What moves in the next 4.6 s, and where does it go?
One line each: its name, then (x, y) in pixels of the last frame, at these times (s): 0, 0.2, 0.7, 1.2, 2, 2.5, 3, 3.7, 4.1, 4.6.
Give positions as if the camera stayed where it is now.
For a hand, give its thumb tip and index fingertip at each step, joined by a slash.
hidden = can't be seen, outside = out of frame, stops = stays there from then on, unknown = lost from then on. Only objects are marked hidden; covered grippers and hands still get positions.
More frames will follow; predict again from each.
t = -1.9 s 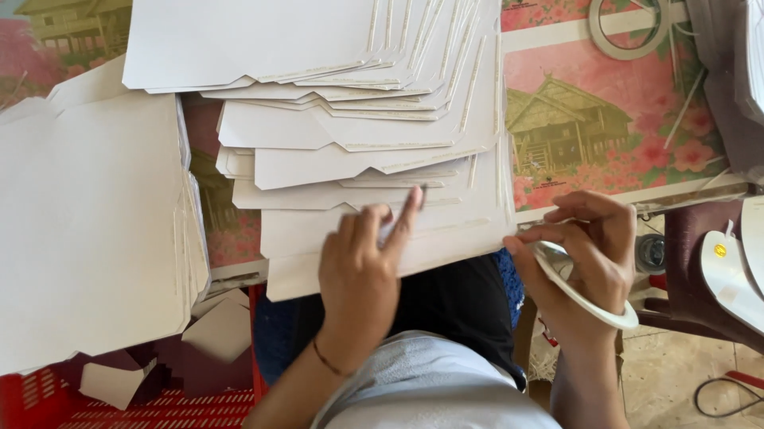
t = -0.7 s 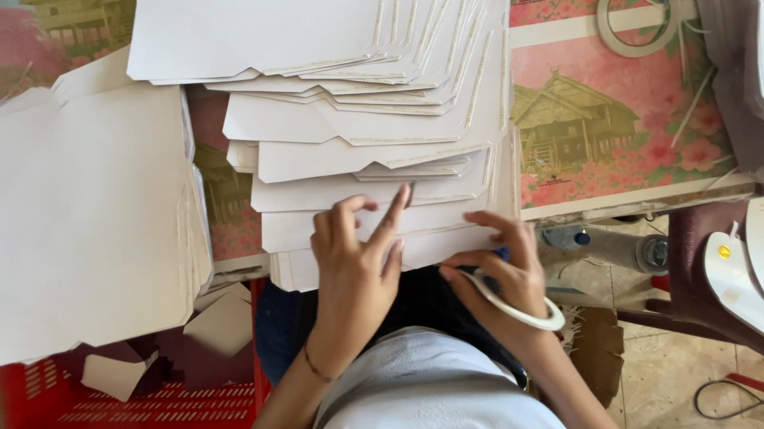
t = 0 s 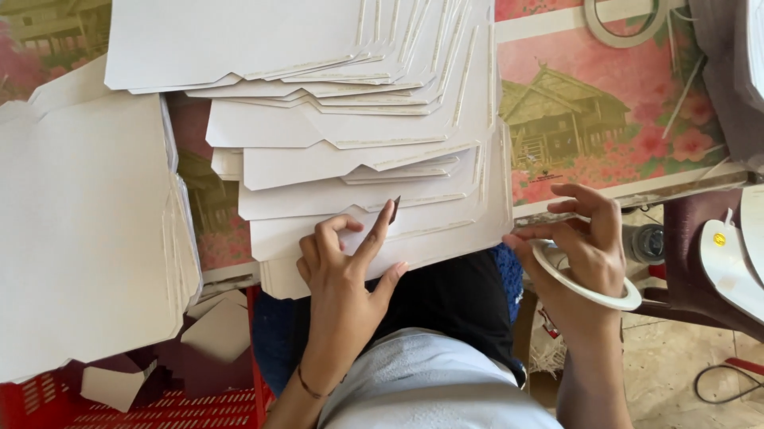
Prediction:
thin white tape roll: (584, 274) (573, 271) (557, 260) (555, 271) (471, 297) (573, 279) (582, 283) (540, 263) (531, 302) (472, 304)
small dark cutter blade: (394, 210) (425, 199) (401, 167) (461, 215) (375, 210) (381, 208) (459, 218) (453, 211) (423, 206) (379, 214)
white die-cut card sheet: (388, 254) (388, 254) (380, 228) (366, 226) (366, 226) (366, 226) (366, 226) hidden hidden hidden
left hand: (404, 265)/(391, 206) (426, 257)/(418, 194) (340, 204)/(394, 164) (436, 251)/(458, 217) (384, 263)/(369, 207) (393, 268)/(377, 204) (456, 272)/(451, 211) (423, 252)/(449, 214) (377, 237)/(418, 198) (390, 265)/(373, 209)
right hand: (511, 238)/(522, 233) (505, 235)/(516, 232) (486, 220)/(500, 218) (490, 222)/(494, 228) (406, 268)/(407, 267) (498, 243)/(510, 239) (501, 240)/(523, 233) (480, 225)/(479, 221) (470, 257)/(471, 247) (404, 272)/(405, 269)

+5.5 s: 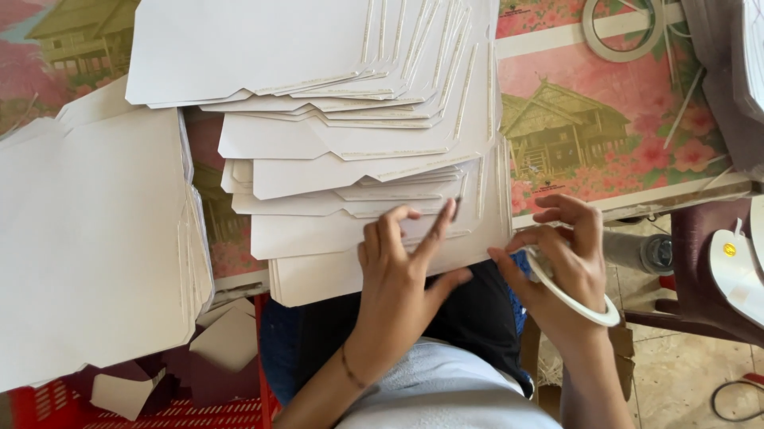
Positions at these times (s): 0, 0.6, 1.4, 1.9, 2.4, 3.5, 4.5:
thin white tape roll: (571, 286) (548, 255) (506, 301) (495, 305) (570, 287) (537, 299) (489, 327)
small dark cutter blade: (455, 209) (431, 222) (399, 202) (389, 213) (451, 201) (465, 223) (365, 225)
left hand: (468, 272)/(451, 202) (401, 253)/(427, 220) (388, 255)/(395, 197) (402, 274)/(385, 211) (448, 259)/(445, 196) (435, 249)/(462, 227) (366, 271)/(354, 221)
right hand: (494, 249)/(511, 247) (480, 222)/(491, 219) (440, 266)/(443, 262) (428, 273)/(424, 251) (502, 246)/(516, 248) (483, 250)/(490, 247) (427, 286)/(429, 279)

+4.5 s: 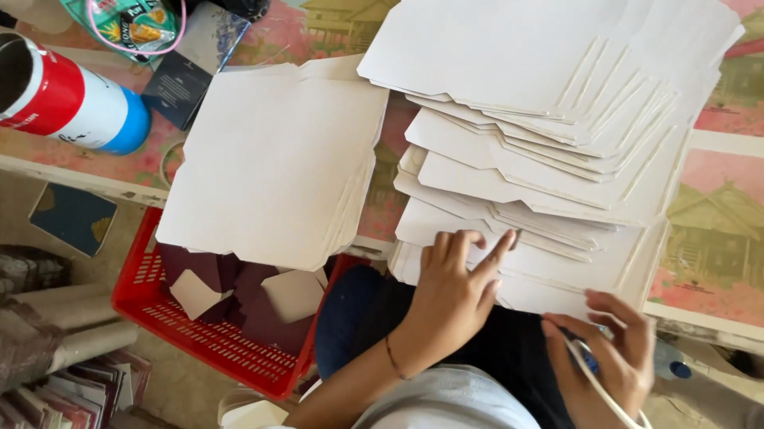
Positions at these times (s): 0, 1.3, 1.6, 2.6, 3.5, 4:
thin white tape roll: (606, 384) (654, 384) (705, 388) (693, 365) (581, 357) (700, 386)
small dark cutter blade: (516, 240) (524, 237) (549, 239) (596, 282) (523, 243) (545, 244)
left hand: (493, 281)/(512, 232) (519, 298)/(525, 232) (528, 302)/(553, 233) (553, 299)/(596, 284) (503, 298)/(527, 234) (516, 304)/(550, 236)
right hand: (549, 319)/(556, 313) (584, 319)/(592, 310) (637, 321)/(650, 328) (629, 296)/(642, 287) (526, 303)/(526, 302) (628, 316)/(648, 325)

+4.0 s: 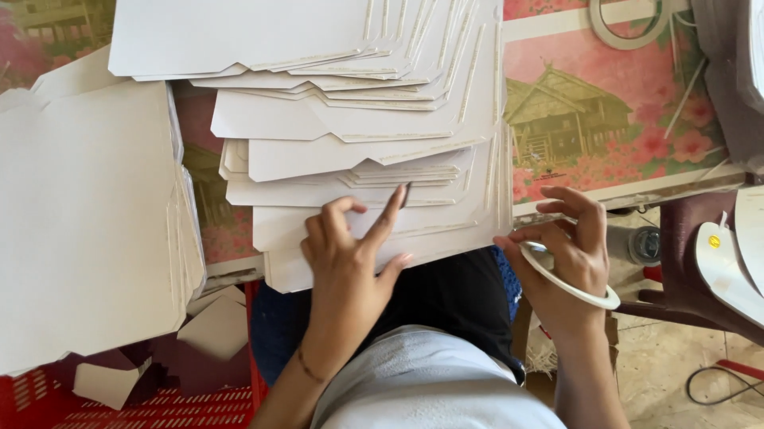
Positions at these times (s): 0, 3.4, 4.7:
thin white tape roll: (568, 275) hidden (465, 296)
small dark cutter blade: (405, 195) (316, 222) (348, 205)
left hand: (404, 264)/(403, 188) (318, 269)/(309, 221) (376, 262)/(339, 204)

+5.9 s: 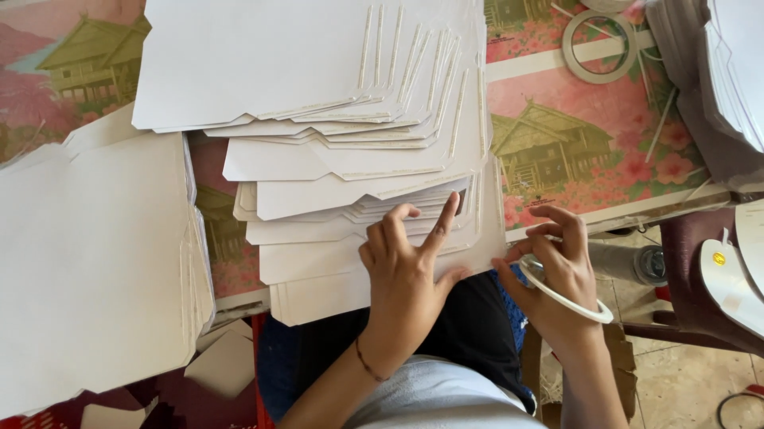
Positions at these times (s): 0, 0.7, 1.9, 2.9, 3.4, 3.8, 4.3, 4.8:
thin white tape roll: (565, 290) (559, 276) (487, 329) (479, 323) (572, 297) (581, 301) (554, 281) (542, 322)
small dark cutter blade: (460, 201) (370, 187) (373, 241) (370, 234) (390, 227) (473, 235) (443, 239) (424, 237)
white die-cut card sheet: (382, 284) (381, 244) (377, 246) (377, 246) (377, 246) (377, 246) hidden hidden
left hand: (467, 272)/(454, 199) (335, 222)/(364, 190) (388, 295)/(372, 240) (397, 288)/(365, 228) (407, 289)/(386, 225) (464, 291)/(463, 226) (412, 265)/(437, 228) (457, 273)/(468, 244)
right hand: (500, 258)/(514, 259) (491, 241)/(502, 237) (422, 305)/(422, 301) (415, 295)/(418, 291) (502, 264)/(512, 261) (505, 263)/(517, 258) (494, 245)/(490, 235) (486, 268)/(489, 266)

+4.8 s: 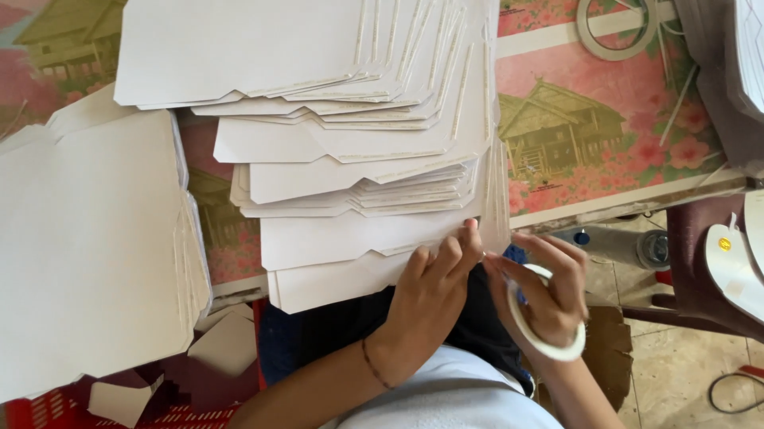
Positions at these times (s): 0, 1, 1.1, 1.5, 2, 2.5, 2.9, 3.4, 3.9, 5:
thin white tape roll: (546, 312) (568, 287) (563, 284) (583, 284) (549, 255) (540, 288) (514, 296) (459, 296) (554, 271) (543, 262)
small dark cutter blade: (424, 223) (384, 219) (393, 218) (471, 234) (433, 210) (466, 226) (384, 200) (365, 205) (375, 200) (432, 219)
left hand: (458, 260)/(470, 230) (397, 278)/(380, 216) (402, 277)/(389, 213) (454, 290)/(462, 225) (396, 236)/(425, 208) (447, 258)/(465, 227) (377, 250)/(380, 199) (382, 261)/(360, 203) (389, 263)/(373, 197) (401, 254)/(428, 212)
right hand: (489, 256)/(492, 254) (498, 258)/(508, 254) (496, 254)/(508, 254) (503, 251)/(517, 247) (488, 234)/(489, 227) (483, 242)/(486, 241) (449, 264)/(451, 255) (393, 269)/(396, 262) (488, 239)/(499, 242) (481, 224)/(483, 213)

